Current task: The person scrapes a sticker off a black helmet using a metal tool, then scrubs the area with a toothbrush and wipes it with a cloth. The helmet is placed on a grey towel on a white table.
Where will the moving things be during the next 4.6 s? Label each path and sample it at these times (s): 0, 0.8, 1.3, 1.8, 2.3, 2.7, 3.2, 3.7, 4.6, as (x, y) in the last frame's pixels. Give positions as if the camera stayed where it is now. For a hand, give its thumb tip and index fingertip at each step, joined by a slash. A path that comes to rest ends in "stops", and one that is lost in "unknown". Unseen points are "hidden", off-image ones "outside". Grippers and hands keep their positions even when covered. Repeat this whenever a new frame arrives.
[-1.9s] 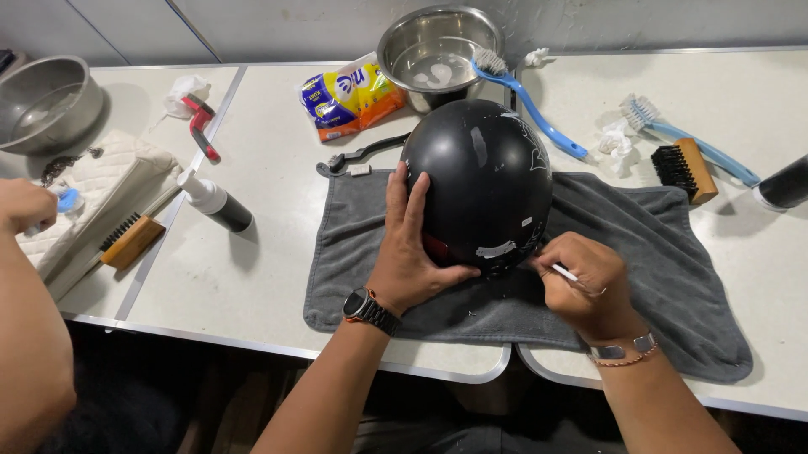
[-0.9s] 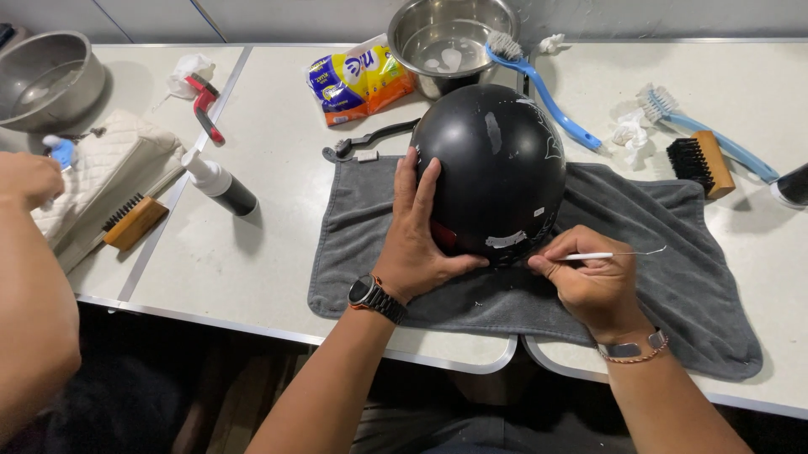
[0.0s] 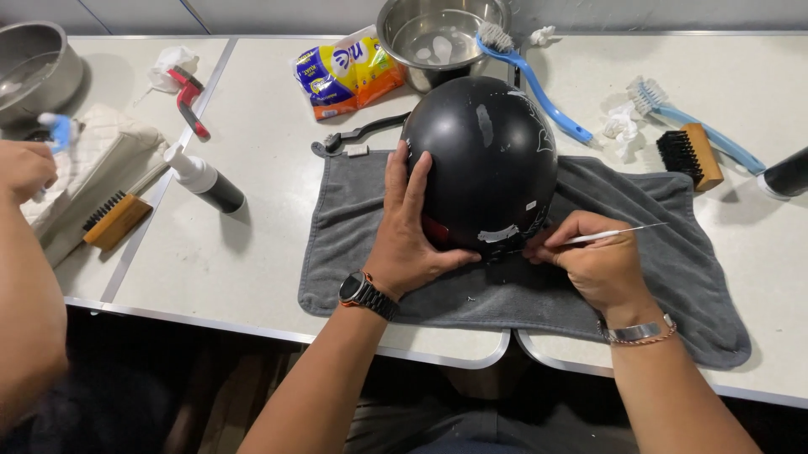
thin metal pick tool with white handle: (593, 236) (589, 231) (596, 230) (594, 233) (572, 237) (597, 222) (621, 230) (622, 238) (622, 229)
right hand: (527, 253)/(545, 244) (526, 250)/(542, 241) (528, 246)/(551, 242) (527, 245)/(547, 238) (512, 253)/(528, 247) (531, 231)/(549, 234) (560, 223)/(585, 229) (554, 224)/(582, 234) (552, 218)/(579, 227)

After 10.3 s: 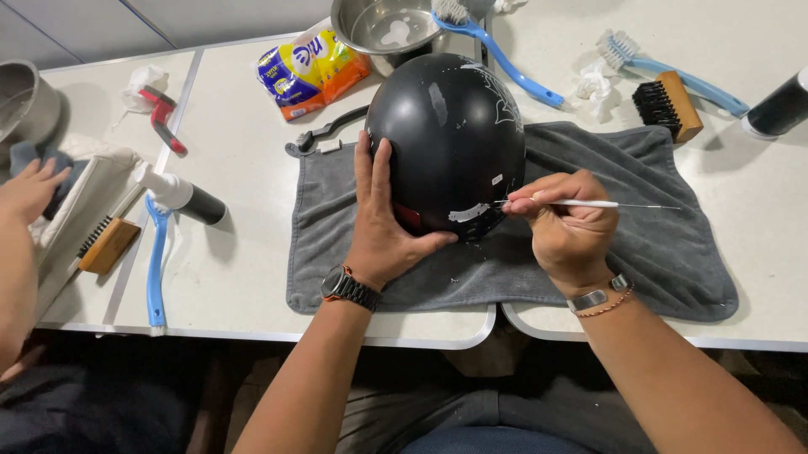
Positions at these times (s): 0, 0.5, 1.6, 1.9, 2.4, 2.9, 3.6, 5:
thin metal pick tool with white handle: (579, 203) (566, 206) (578, 203) (579, 203) (579, 202) (581, 201) (551, 215) (553, 214)
right hand: (512, 199)/(541, 203) (502, 206)/(529, 211) (512, 198)/(537, 206) (514, 199)/(540, 205) (512, 198)/(540, 202) (514, 196)/(543, 202) (485, 220)/(514, 221) (492, 218)/(516, 216)

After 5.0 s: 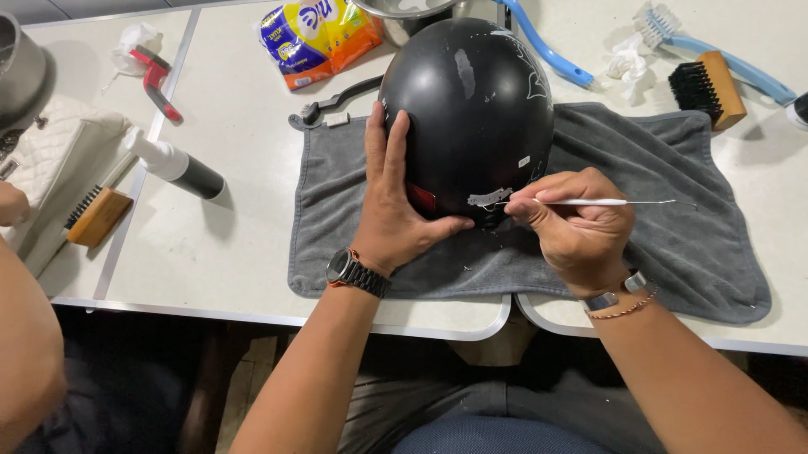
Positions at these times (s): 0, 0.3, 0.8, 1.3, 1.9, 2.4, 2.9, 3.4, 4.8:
thin metal pick tool with white handle: (583, 202) (586, 204) (583, 202) (586, 205) (583, 204) (583, 206) (579, 208) (580, 212) (584, 238)
left hand: (477, 226)/(401, 112) (478, 227)/(402, 113) (478, 228)/(402, 113) (478, 227)/(402, 113) (478, 228)/(402, 113) (477, 226)/(401, 113) (476, 216)/(485, 199) (479, 212)/(490, 206) (483, 221)/(492, 207)
right hand: (514, 203)/(541, 203) (513, 205)/(543, 201) (511, 204)/(542, 202) (513, 203)/(545, 202) (511, 208)/(542, 204) (508, 209)/(538, 205) (506, 205)/(535, 205) (509, 207)/(536, 211) (505, 218)/(528, 222)

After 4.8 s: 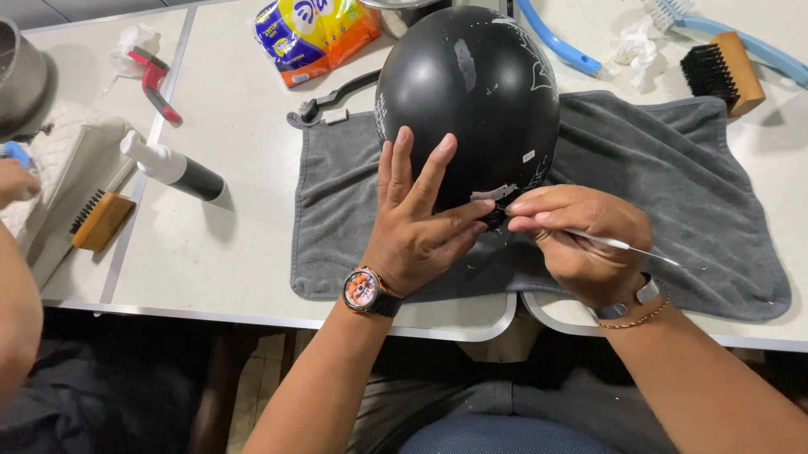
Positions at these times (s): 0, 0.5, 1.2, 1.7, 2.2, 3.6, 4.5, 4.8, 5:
thin metal pick tool with white handle: (591, 237) (582, 238) (589, 217) (591, 220) (586, 224) (589, 224) (614, 217) (630, 198) (625, 196)
left hand: (485, 220)/(494, 205) (459, 213)/(472, 217) (481, 211)/(486, 201) (482, 212)/(495, 203) (480, 205)/(475, 180) (490, 196)/(481, 192) (374, 186)/(367, 170) (376, 160)/(349, 111) (439, 200)/(369, 113)
right hand: (508, 217)/(532, 220) (501, 230)/(529, 232) (514, 208)/(540, 212) (510, 210)/(540, 216) (508, 210)/(538, 218) (513, 206)/(540, 216) (541, 202)/(571, 206) (553, 189)/(584, 192) (547, 190)/(570, 195)

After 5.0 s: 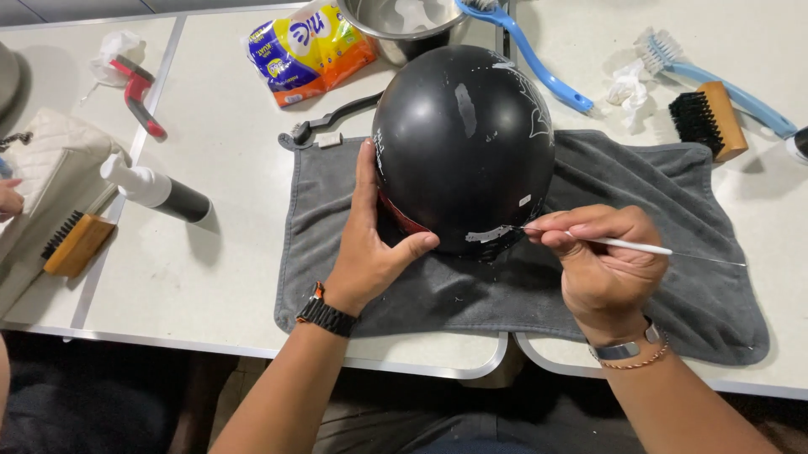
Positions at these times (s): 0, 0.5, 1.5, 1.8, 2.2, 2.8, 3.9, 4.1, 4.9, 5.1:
right hand: (543, 232)/(566, 239) (538, 227)/(561, 239) (542, 217)/(566, 234) (539, 223)/(567, 236) (542, 222)/(571, 237) (539, 225)/(569, 238) (531, 226)/(562, 241) (541, 216)/(574, 234) (541, 215)/(569, 237) (534, 221)/(563, 240)

